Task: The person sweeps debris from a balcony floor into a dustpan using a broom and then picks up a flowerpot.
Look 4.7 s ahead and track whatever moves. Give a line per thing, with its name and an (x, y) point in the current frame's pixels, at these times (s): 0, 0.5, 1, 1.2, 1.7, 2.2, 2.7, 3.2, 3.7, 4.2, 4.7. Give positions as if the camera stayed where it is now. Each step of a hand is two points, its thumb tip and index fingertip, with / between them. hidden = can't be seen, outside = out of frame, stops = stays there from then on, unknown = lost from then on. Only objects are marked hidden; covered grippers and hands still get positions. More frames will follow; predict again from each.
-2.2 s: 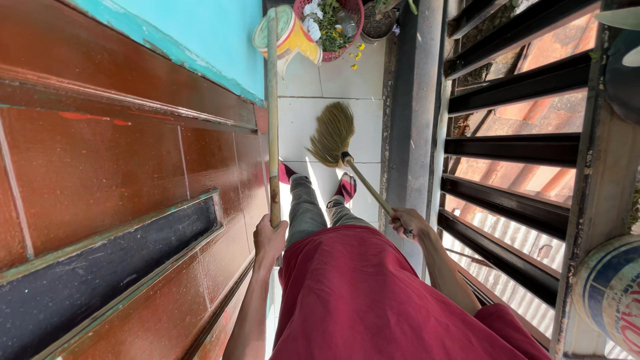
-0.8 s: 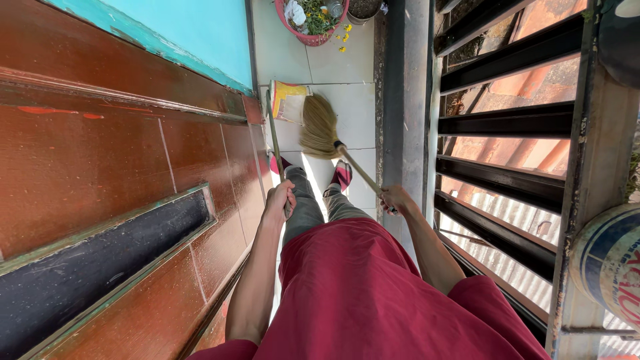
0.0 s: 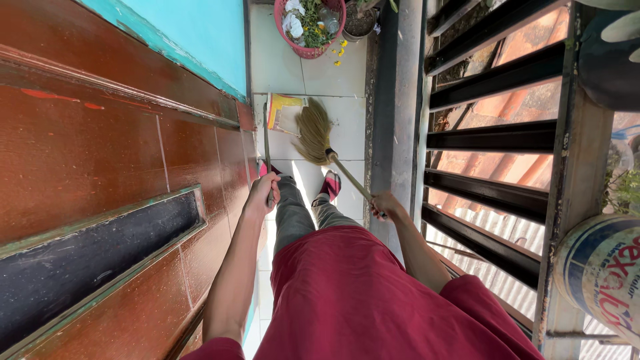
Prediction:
straw broom with wooden handle: (329, 152) (338, 129) (348, 120) (346, 139) (367, 136) (352, 137) (335, 123) (340, 121) (331, 121) (323, 125) (373, 116)
yellow and white long-handled dustpan: (284, 112) (277, 100) (272, 119) (280, 120) (310, 120) (306, 111) (309, 109) (300, 113) (301, 113) (298, 115) (294, 104)
left hand: (278, 177)/(272, 181) (273, 189)/(275, 195) (269, 194)/(273, 199) (270, 194)/(272, 200) (292, 184)/(294, 189) (298, 182)/(298, 184) (304, 181)/(300, 185) (295, 180)/(298, 186) (295, 182)/(297, 187) (290, 185)/(292, 189) (267, 199)/(271, 190)
right hand: (373, 199)/(367, 200) (418, 201)/(412, 193) (376, 177)/(377, 178) (379, 200)/(380, 197) (386, 200)/(383, 203) (373, 198)/(368, 195) (368, 178)/(364, 178) (419, 199)/(408, 198) (361, 176)/(357, 174) (395, 186)/(395, 195) (425, 197)/(421, 192)

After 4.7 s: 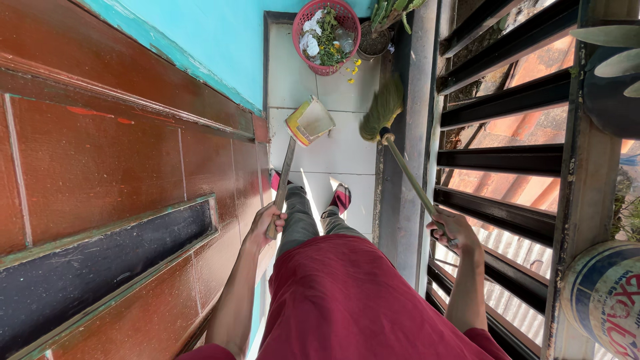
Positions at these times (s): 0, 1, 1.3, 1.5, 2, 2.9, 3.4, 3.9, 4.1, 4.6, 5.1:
straw broom with wooden handle: (385, 134) (373, 166) (376, 167) (377, 161) (309, 137) (347, 154) (342, 121) (346, 141) (357, 111) (361, 128) (386, 107)
yellow and white long-handled dustpan: (309, 121) (322, 20) (323, 21) outside (313, 1) (293, 76) (291, 95) (289, 105) (290, 104) (294, 108) (292, 114)
left hand: (279, 212)/(283, 203) (324, 165)/(320, 167) (309, 153)/(305, 159) (302, 164)/(299, 167) (289, 228)/(284, 232) (277, 246)/(276, 251) (284, 224)/(283, 230) (276, 199)/(275, 208) (273, 191)/(278, 200) (281, 198)/(271, 191) (294, 184)/(279, 183)
right hand: (435, 215)/(432, 210) (400, 230)/(396, 226) (397, 230)/(392, 234) (395, 226)/(391, 231) (362, 204)/(357, 206) (391, 225)/(390, 217) (362, 167)/(360, 163) (395, 217)/(386, 208) (407, 199)/(398, 190) (389, 173)/(381, 174) (412, 195)/(415, 190)

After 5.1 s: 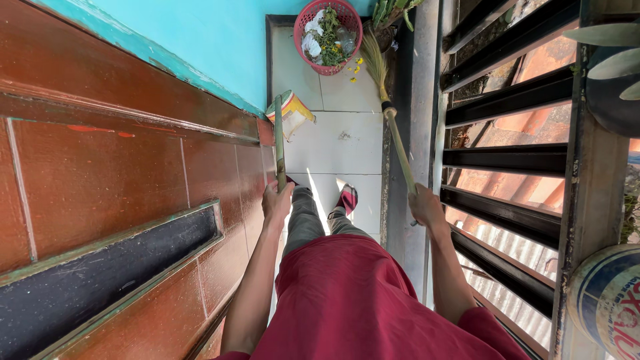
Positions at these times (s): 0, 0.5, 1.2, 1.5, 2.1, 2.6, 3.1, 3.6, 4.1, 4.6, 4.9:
straw broom with wooden handle: (387, 106) (373, 155) (352, 188) (337, 213) (308, 233) (336, 203) (343, 205) (359, 158) (363, 173) (365, 120) (354, 155)
yellow and white long-handled dustpan: (291, 113) (300, 111) (279, 149) (277, 160) (274, 167) (271, 162) (273, 149) (286, 136) (291, 132) (284, 127) (285, 129)
left hand: (293, 184)/(278, 182) (287, 190)/(276, 187) (283, 250)/(271, 235) (279, 251)/(266, 240) (272, 248)/(264, 237) (266, 241)/(259, 233) (269, 234)/(262, 227) (276, 220)/(272, 213) (275, 207)/(275, 207) (281, 208)/(280, 207) (282, 213)/(282, 212)
right hand: (412, 196)/(415, 191) (383, 221)/(386, 218) (357, 242)/(356, 245) (359, 301)/(355, 302) (345, 277)/(343, 275) (370, 260)/(369, 259) (392, 241)/(391, 236) (396, 194)/(395, 187) (440, 221)/(436, 218) (393, 187)/(395, 188) (375, 209)/(375, 216)

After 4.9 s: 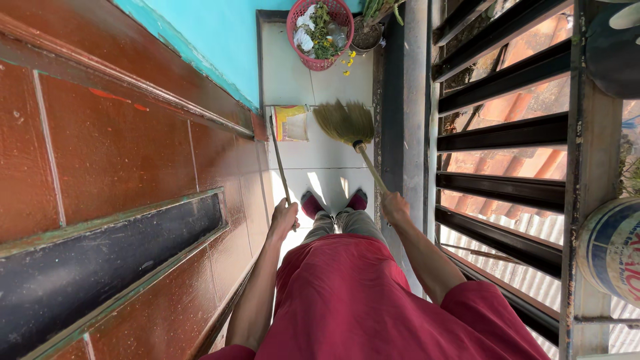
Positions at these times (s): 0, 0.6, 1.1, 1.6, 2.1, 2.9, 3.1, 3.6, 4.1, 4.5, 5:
straw broom with wooden handle: (358, 144) (366, 143) (339, 142) (342, 132) (346, 135) (367, 142) (363, 132) (334, 131) (367, 138) (362, 116) (386, 134)
yellow and white long-handled dustpan: (290, 123) (314, 118) (324, 123) (315, 121) (311, 126) (313, 122) (313, 122) (301, 125) (299, 85) (288, 19) outside
left hand: (295, 206)/(296, 206) (303, 204)/(300, 202) (314, 212)/(304, 201) (308, 203)/(307, 207) (304, 205)/(304, 210) (296, 205)/(297, 208) (297, 206)/(297, 210) (286, 205)/(289, 204) (264, 219)/(270, 211) (282, 188)/(282, 165) (309, 161)/(293, 140)
right hand: (385, 194)/(385, 201) (378, 212)/(374, 210) (362, 196)/(356, 195) (398, 209)/(389, 210) (361, 193)/(359, 188) (411, 232)/(411, 222) (381, 207)/(379, 197) (398, 205)/(390, 204) (413, 213)/(405, 214) (413, 217)/(407, 219) (421, 241)/(416, 245)

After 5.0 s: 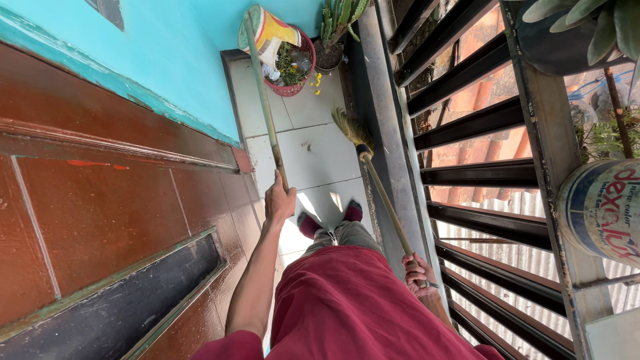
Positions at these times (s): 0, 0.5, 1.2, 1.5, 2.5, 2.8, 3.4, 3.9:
straw broom with wooden handle: (363, 150) (354, 173) (350, 166) (337, 161) (330, 177) (308, 163) (323, 179) (330, 143)
yellow and white long-handled dustpan: (267, 34) (278, 49) (278, 41) (270, 32) (257, 100) (260, 138) (261, 144) (272, 144)
left hand: (293, 188)/(275, 170) (297, 164)/(294, 169) (288, 165)/(285, 174) (281, 195)/(276, 204) (277, 238)/(275, 250) (279, 239)/(278, 251) (271, 226)/(269, 235) (279, 208)/(275, 215)
right hand: (415, 248)/(410, 253) (402, 256)/(398, 262) (402, 250)/(398, 258) (393, 247)/(389, 255) (371, 236)/(370, 226) (374, 236)/(371, 226) (358, 223)/(352, 230) (385, 218)/(382, 210)

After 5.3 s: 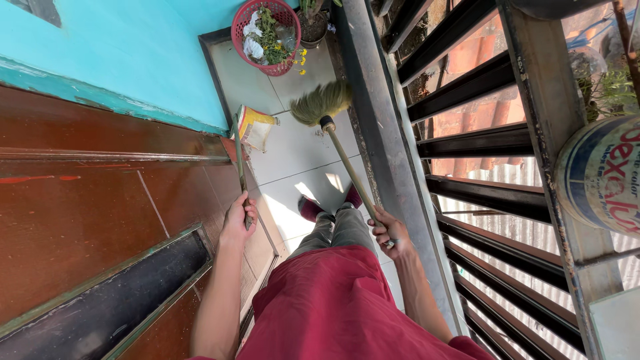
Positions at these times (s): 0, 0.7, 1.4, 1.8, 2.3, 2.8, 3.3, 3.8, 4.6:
straw broom with wooden handle: (327, 122) (341, 128) (355, 137) (357, 160) (381, 200) (387, 221) (400, 235) (388, 237) (396, 225)
yellow and white long-handled dustpan: (254, 127) (255, 125) (257, 119) (264, 127) (286, 164) (295, 205) (305, 231) (302, 237) (300, 239)
left hand: (246, 192)/(247, 198) (250, 193)/(252, 194) (249, 180)/(250, 180) (255, 184)/(254, 188) (287, 241)/(284, 242) (299, 304)/(295, 300) (310, 323)/(308, 324) (310, 320)/(308, 325) (296, 319)/(297, 324)
right hand: (379, 212)/(372, 204) (364, 197)/(358, 199) (376, 228)/(373, 221) (366, 222)/(366, 225) (382, 259)/(385, 248) (375, 284)/(382, 273) (397, 323)/(400, 306) (401, 320)/(398, 304) (393, 299)/(397, 284)

